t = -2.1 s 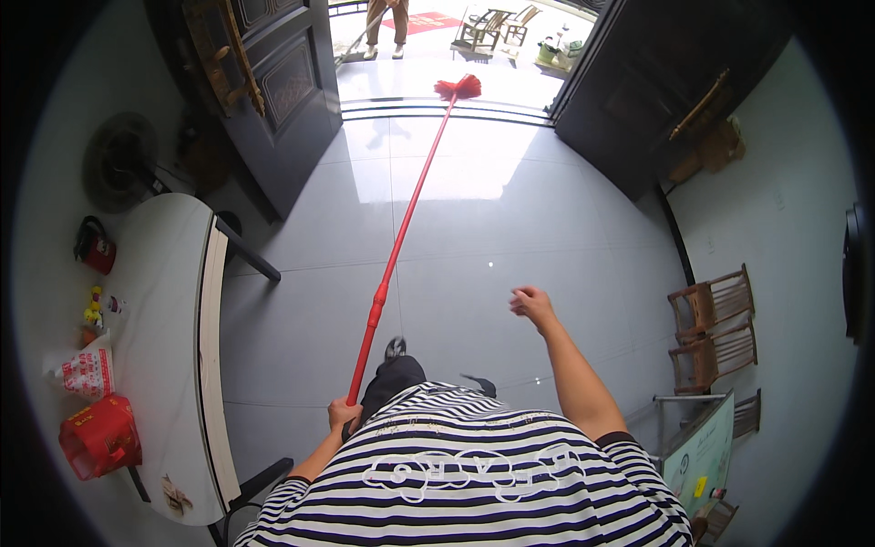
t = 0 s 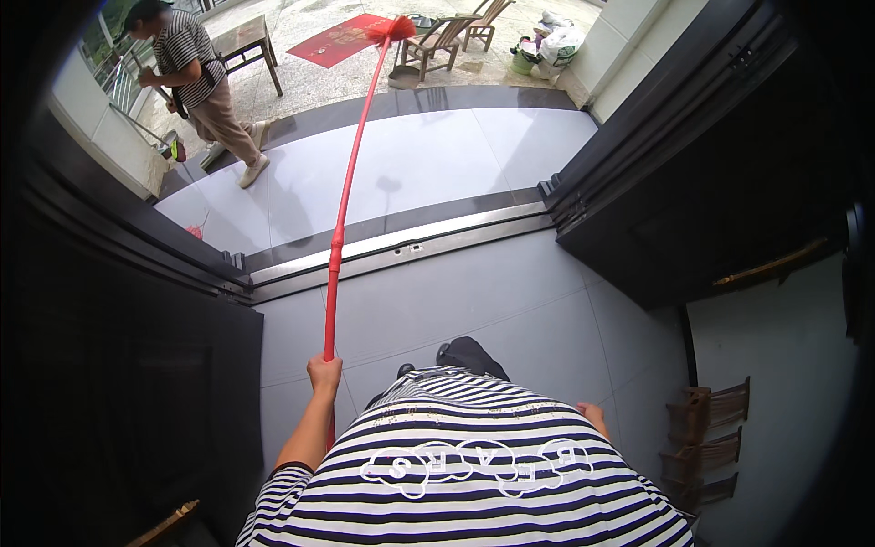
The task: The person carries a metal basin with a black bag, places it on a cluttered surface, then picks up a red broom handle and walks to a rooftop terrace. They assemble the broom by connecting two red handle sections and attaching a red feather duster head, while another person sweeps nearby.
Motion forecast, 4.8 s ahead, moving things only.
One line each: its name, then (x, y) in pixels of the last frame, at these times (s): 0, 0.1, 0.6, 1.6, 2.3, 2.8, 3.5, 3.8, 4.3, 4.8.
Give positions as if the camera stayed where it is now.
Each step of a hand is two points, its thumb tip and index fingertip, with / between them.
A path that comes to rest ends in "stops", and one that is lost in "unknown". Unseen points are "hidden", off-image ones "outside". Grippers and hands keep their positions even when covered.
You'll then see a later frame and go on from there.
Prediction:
red long-handled duster broom: (336, 243) (342, 215) (375, 124) (374, 47) (417, 11) (420, 1) (418, 0) outside outside outside
left hand: (334, 360)/(333, 364) (338, 330)/(337, 335) (366, 223)/(365, 227) (362, 92)/(361, 95) (404, 42)/(402, 46) (402, 31)/(397, 33) (335, 76)/(329, 84) (346, 76)/(342, 83) (359, 70)/(356, 77) (362, 71)/(360, 77)
right hand: (582, 402)/(575, 403) (579, 400)/(572, 402) (552, 187)/(547, 190) (482, 105)/(479, 111) (478, 47)/(475, 54) (410, 4)/(406, 9) outside outside outside outside

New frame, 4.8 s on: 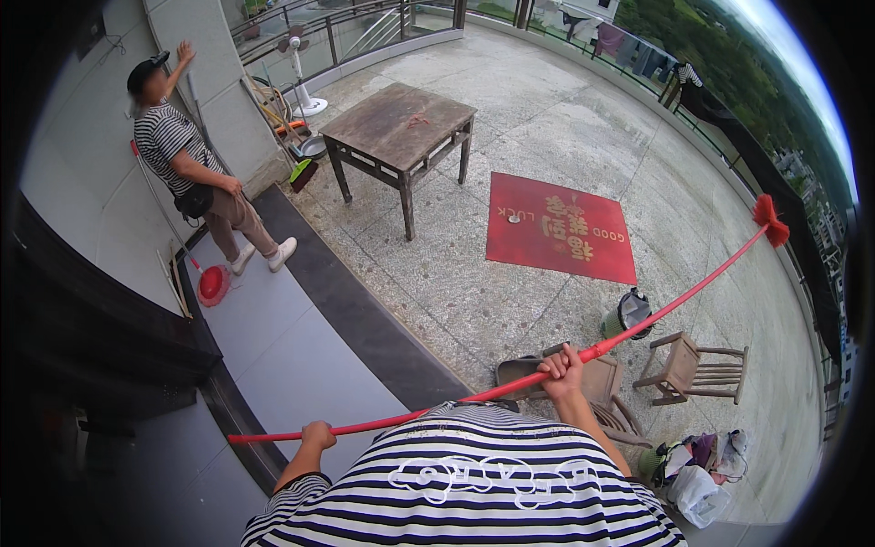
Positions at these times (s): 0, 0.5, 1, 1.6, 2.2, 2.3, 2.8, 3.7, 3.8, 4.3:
red long-handled duster broom: (597, 350) (597, 361) (597, 364) (599, 354) (575, 358) (544, 362) (529, 354) (562, 345) (568, 350) (596, 349)
left hand: (328, 439)/(329, 434) (325, 437)/(326, 434) (322, 436)/(323, 432) (326, 439)/(322, 435) (473, 406)/(493, 364) (500, 388)/(515, 362) (516, 365)/(512, 353) (557, 352)/(548, 348) (561, 355)/(556, 352) (576, 366)/(575, 357)
right hand: (567, 344)/(569, 363) (566, 354)/(567, 374) (563, 356)/(565, 375) (565, 352)/(564, 373) (527, 358)/(517, 363) (581, 333)/(569, 335) (556, 321)/(550, 335) (598, 308)/(585, 336) (606, 310)/(594, 341) (643, 309)/(633, 334)

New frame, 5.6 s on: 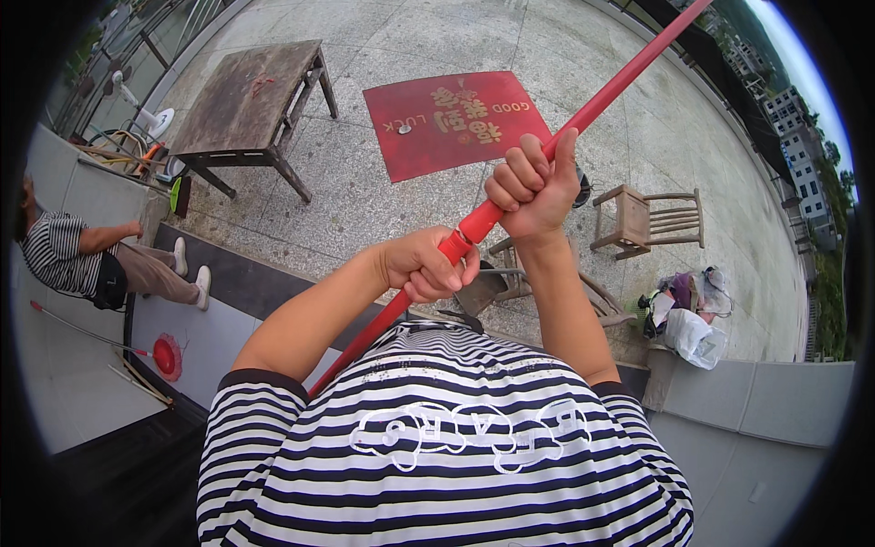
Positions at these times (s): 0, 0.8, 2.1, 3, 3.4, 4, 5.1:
red long-handled duster broom: (476, 226) (495, 219) (545, 186) (508, 130) (537, 132) (536, 128) (570, 146)
left hand: (456, 284)/(461, 275) (480, 289)/(477, 275) (529, 250)/(522, 237) (471, 165)/(466, 148) (495, 165)/(489, 151) (503, 179)/(488, 144) (528, 242)/(522, 224)
right hand: (577, 130)/(548, 171) (636, 87)/(599, 126) (692, 61)/(654, 83) (694, 10)/(638, 8) (704, 47)/(656, 67) (678, 14)/(628, 39) unknown

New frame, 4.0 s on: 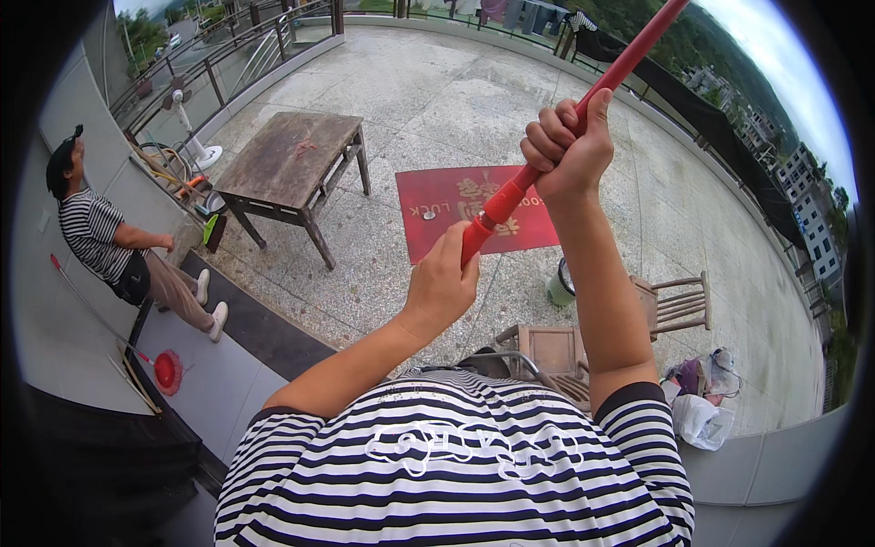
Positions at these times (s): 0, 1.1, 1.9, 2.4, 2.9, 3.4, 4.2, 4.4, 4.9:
red long-handled duster broom: (502, 204) (507, 210) (513, 233) (501, 252) (509, 236) (493, 237) (506, 210) (513, 228) (485, 229)
left hand: (480, 247)/(469, 218) (484, 290)/(484, 278) (509, 298)/(515, 276) (491, 313)/(498, 298) (508, 294)/(509, 282) (492, 298)/(489, 286) (503, 267)/(494, 253) (490, 315)/(497, 297) (466, 316)/(487, 310)
right hand: (617, 90)/(574, 123) (666, 64)/(612, 110) (679, 76)/(621, 123) (666, 90)/(610, 146) (672, 72)/(616, 131) (660, 81)/(608, 137) (650, 104)/(580, 140) (658, 85)/(602, 142) (653, 53)/(583, 132)

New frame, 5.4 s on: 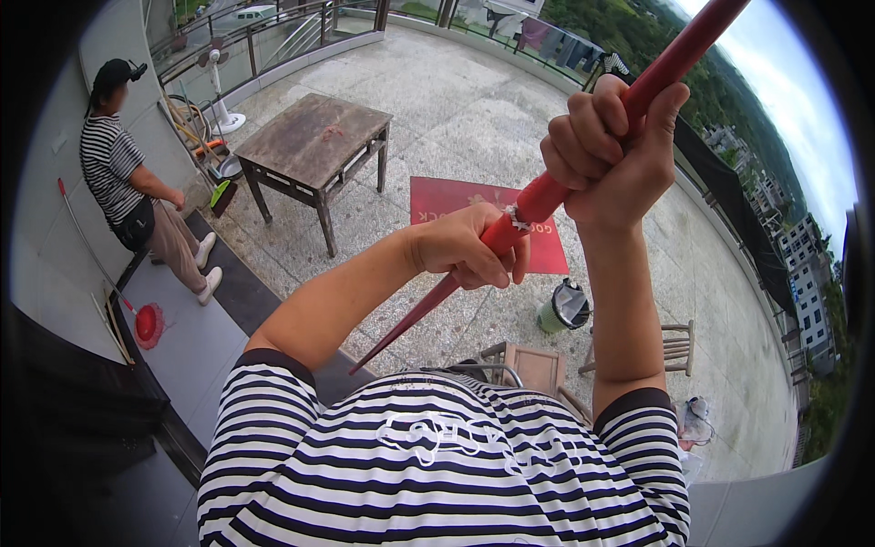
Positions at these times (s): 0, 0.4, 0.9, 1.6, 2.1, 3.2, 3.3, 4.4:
red long-handled duster broom: (537, 201) (548, 179) (549, 170) (549, 211) (539, 177) (578, 221) (579, 225) (577, 206)
left hand: (508, 280)/(508, 276) (532, 223)/(526, 205) (542, 234)/(546, 215) (518, 286)/(538, 280) (529, 207)/(519, 187) (551, 266)/(555, 257) (544, 277)/(553, 270) (547, 272)/(558, 263)
right hand: (692, 92)/(625, 132) (678, 74)/(619, 109) (671, 72)/(616, 104) (699, 95)/(640, 145) (612, 100)/(562, 117) (701, 155)/(647, 183) (706, 156)/(652, 187) (704, 125)/(647, 158)

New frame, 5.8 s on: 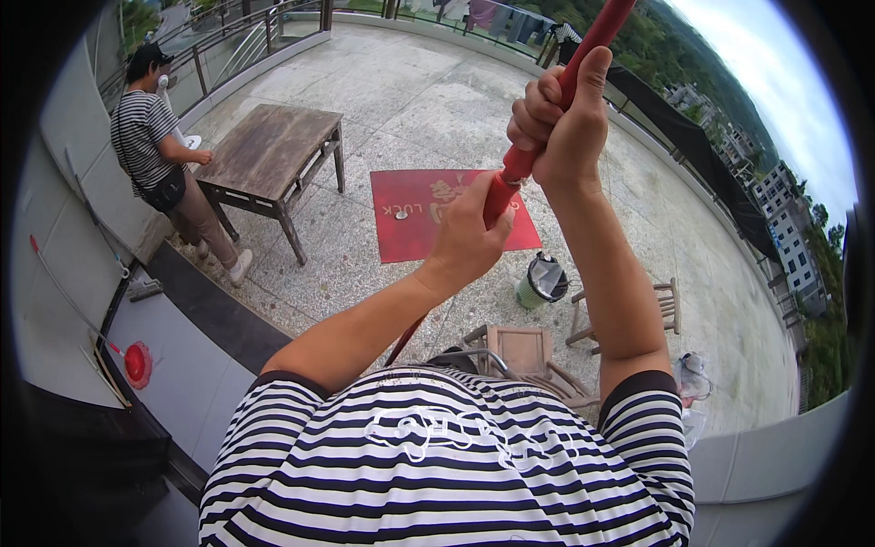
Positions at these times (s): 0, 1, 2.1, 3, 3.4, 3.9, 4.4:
red long-handled duster broom: (517, 164) (517, 196) (491, 188) (495, 213) (499, 203) (512, 219) (515, 214)
left hand: (512, 209)/(503, 191) (500, 267)/(523, 252) (579, 65)/(564, 113) (562, 163)/(573, 174) (555, 154)/(564, 162) (591, 146)/(615, 156) (580, 151)/(593, 163)
right hand: (618, 56)/(561, 103) (640, 58)/(577, 118) (559, 121)/(490, 121) (455, 209)/(454, 219) (455, 210)/(451, 222) (449, 239)/(443, 254) (483, 251)/(455, 265)

